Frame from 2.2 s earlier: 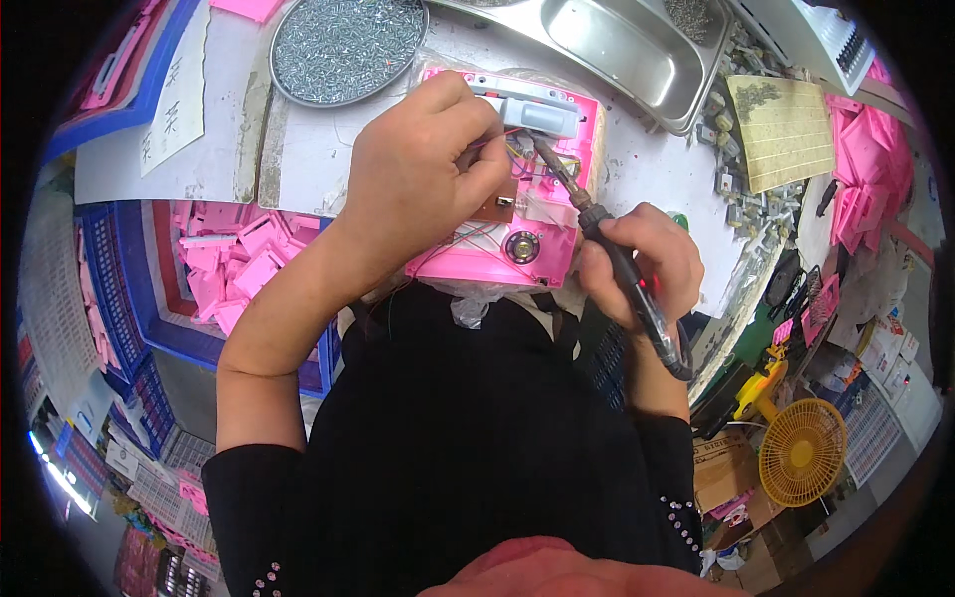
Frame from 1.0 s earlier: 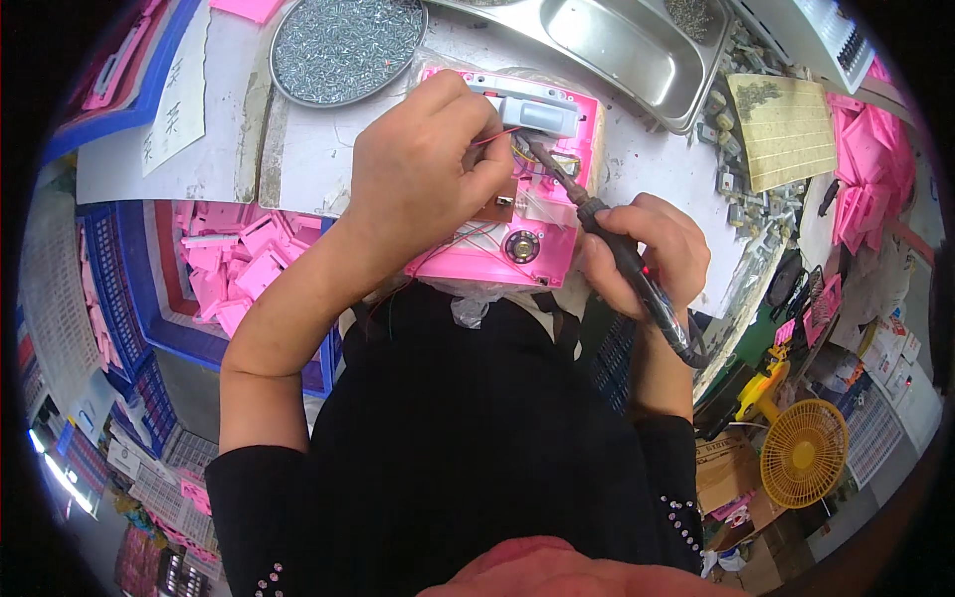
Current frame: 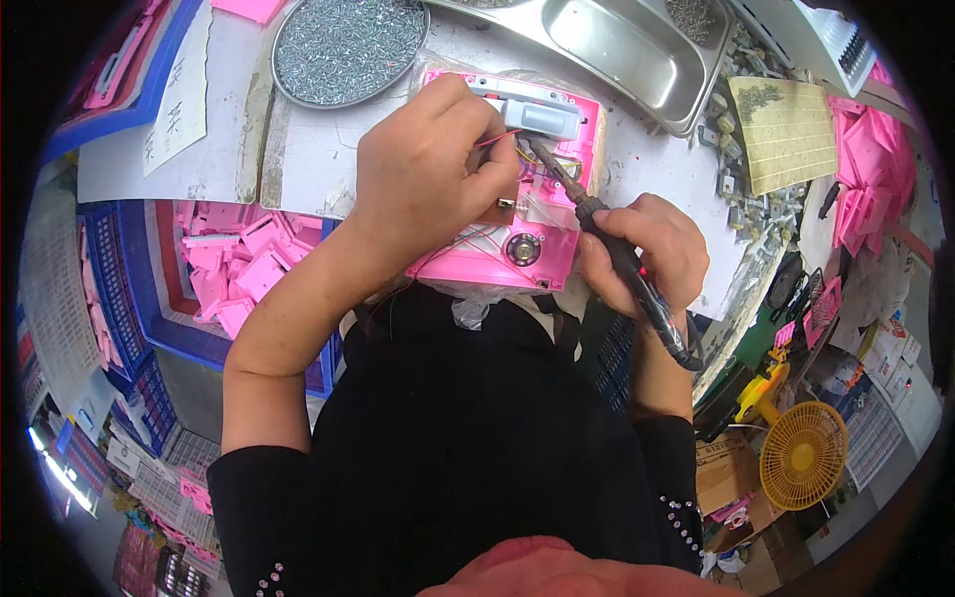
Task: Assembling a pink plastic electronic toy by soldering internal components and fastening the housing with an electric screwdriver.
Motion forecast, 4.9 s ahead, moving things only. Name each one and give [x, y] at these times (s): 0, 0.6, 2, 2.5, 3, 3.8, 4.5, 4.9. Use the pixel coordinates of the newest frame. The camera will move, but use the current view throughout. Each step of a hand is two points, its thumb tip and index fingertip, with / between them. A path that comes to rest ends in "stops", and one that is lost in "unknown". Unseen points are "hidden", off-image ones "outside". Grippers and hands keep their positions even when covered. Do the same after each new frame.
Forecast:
soldering iron: [609, 236] [608, 237] [646, 259] [670, 266] [659, 205] [603, 184] [642, 316] [632, 311]
left hand: [501, 138]/[487, 136] [499, 138]/[488, 136] [501, 139]/[487, 135] [507, 183]/[507, 158] [538, 220]/[549, 208] [535, 198]/[530, 189] [510, 227]/[518, 215] [509, 225]/[517, 214]
right hand: [582, 228]/[600, 215] [582, 228]/[601, 215] [626, 250]/[654, 236] [650, 259]/[681, 246] [610, 225]/[654, 180] [559, 200]/[594, 149] [625, 304]/[622, 291] [611, 295]/[608, 283]

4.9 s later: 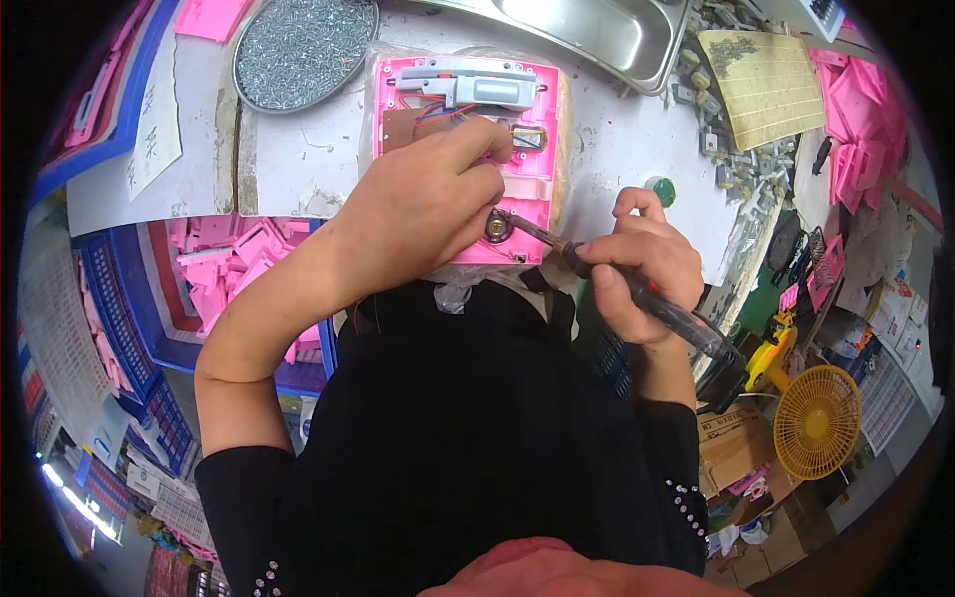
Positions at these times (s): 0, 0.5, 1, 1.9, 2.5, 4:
soldering iron: [615, 279] [642, 291] [627, 290] [669, 295] [829, 351] hidden
brown circuit board: [401, 130] [401, 130] [401, 130] [401, 130] hidden [430, 139]
left hand: [481, 204]/[486, 191] [481, 206]/[485, 194] [489, 215]/[494, 202] [481, 222]/[487, 208] [480, 208]/[487, 198] [449, 216]/[493, 194]
right hand: [592, 264]/[586, 252] [622, 273]/[617, 260] [604, 277]/[603, 263] [652, 280]/[651, 261] [830, 356]/[825, 355] [535, 135]/[557, 135]

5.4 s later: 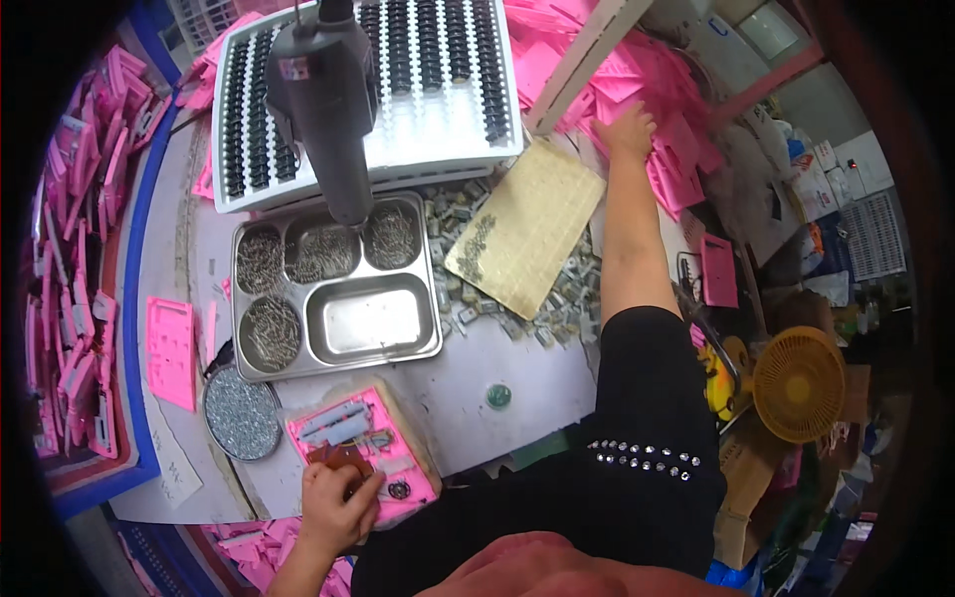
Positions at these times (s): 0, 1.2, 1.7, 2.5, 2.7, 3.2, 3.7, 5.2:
pink plastic back cover: hidden [218, 444] [249, 438] [378, 434] [372, 437] stops
left hand: [372, 503]/[381, 478] [215, 485]/[231, 433] [255, 487]/[247, 442] [360, 477]/[306, 427] [353, 477]/[304, 430] [348, 484]/[311, 454] [346, 489]/[322, 458] [372, 514]/[347, 509]
right hand: [594, 121]/[640, 107] [395, 445]/[384, 428] [392, 451]/[388, 420] [427, 457]/[421, 409] [416, 454]/[405, 407] [422, 461]/[402, 414] [421, 454]/[399, 418] [377, 510]/[349, 509]

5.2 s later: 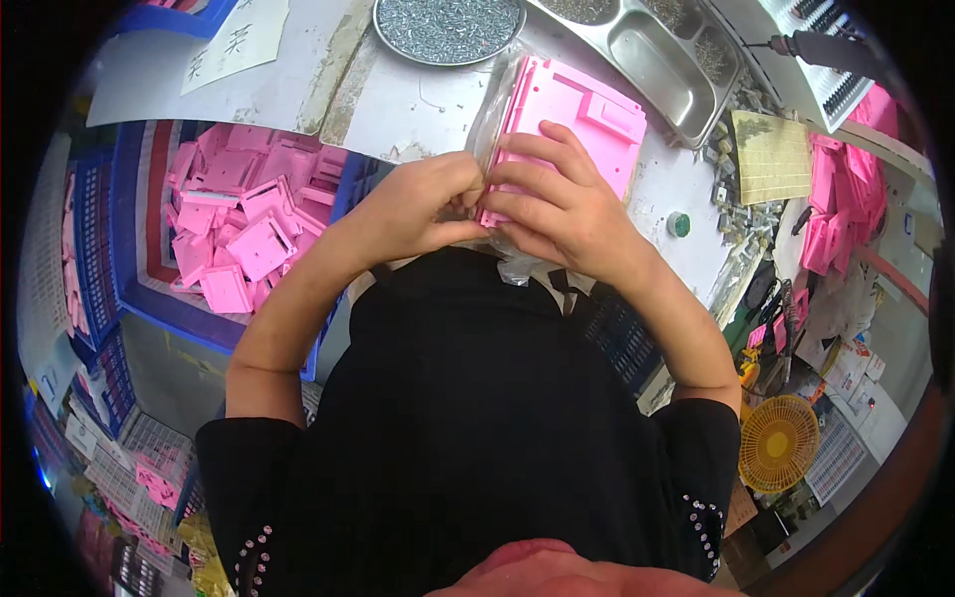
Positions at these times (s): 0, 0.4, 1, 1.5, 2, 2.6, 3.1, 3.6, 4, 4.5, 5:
left hand: [480, 230]/[463, 201] [442, 116]/[434, 97] [435, 9]/[429, 1] [471, 108]/[465, 107] [528, 89]/[508, 86] [462, 10]/[433, 9] [448, 12]/outside outside [627, 86]/[612, 76] [609, 102]/[603, 85] [608, 134]/[620, 99]
right hand: [508, 226]/[494, 199] [509, 220]/[476, 173] outside outside [657, 100]/[663, 87] [622, 177]/[622, 168] [646, 95]/[649, 82] outside outside [683, 198]/[686, 178] [586, 224]/[590, 209]

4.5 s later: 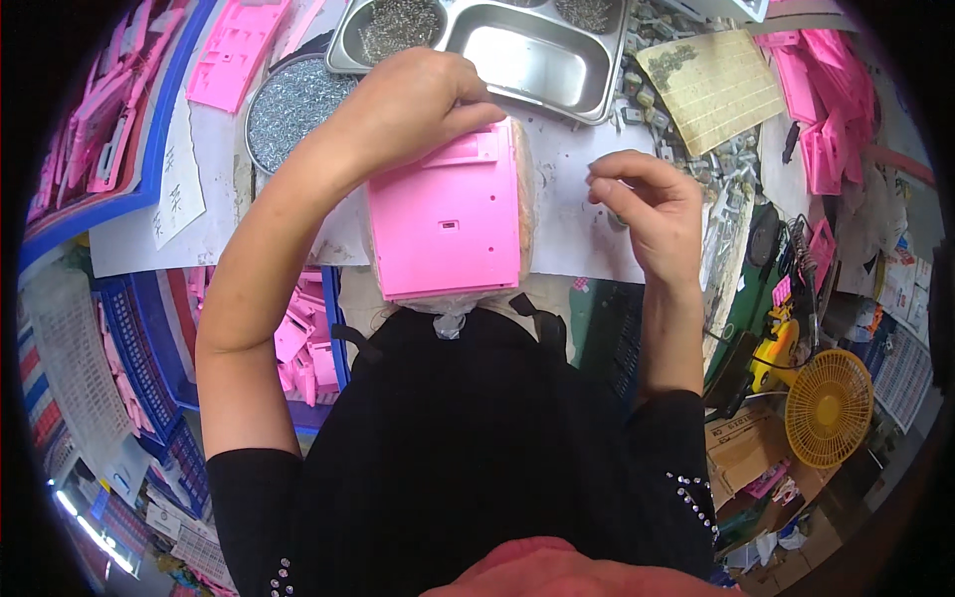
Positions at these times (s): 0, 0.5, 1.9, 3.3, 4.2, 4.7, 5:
left hand: [479, 124]/[471, 106] [483, 161]/[484, 117] [487, 159]/[480, 116] [298, 95]/[291, 98] [269, 87]/[267, 80] [445, 232]/[427, 223] [446, 241]/[432, 233]
right hand: [594, 191]/[591, 167] [504, 258]/[499, 242] [519, 294]/[508, 261] [517, 263]/[502, 220] [515, 270]/[498, 222] [518, 268]/[500, 225] [531, 187]/[537, 172]

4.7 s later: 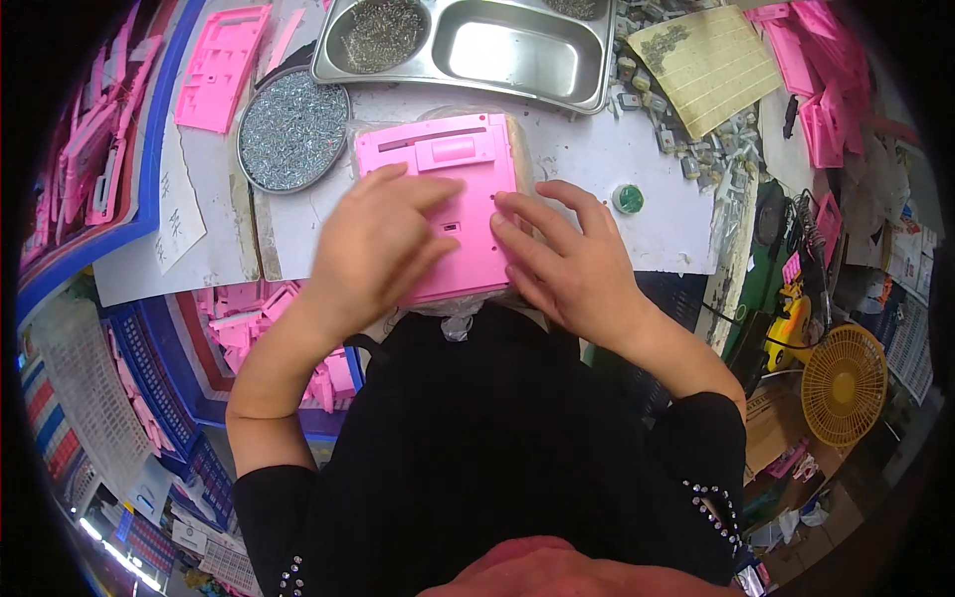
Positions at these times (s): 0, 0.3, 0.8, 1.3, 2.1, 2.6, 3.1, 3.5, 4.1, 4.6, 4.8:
gray electric screwdriver: hidden hidden hidden hidden [603, 223] [631, 247] [652, 385] [660, 358] [637, 254] [600, 57] [592, 41]
left hand: [446, 235]/[427, 228] [449, 243]/[433, 237] [462, 247]/[440, 246] [467, 244]/[456, 226] [481, 259]/[458, 243] [475, 257]/[458, 240] [464, 240]/[448, 238] [467, 238]/[459, 233] [464, 250]/[458, 243] stops
right hand: [524, 265]/[501, 223] [531, 182]/[535, 165] [499, 157]/[525, 148] unknown

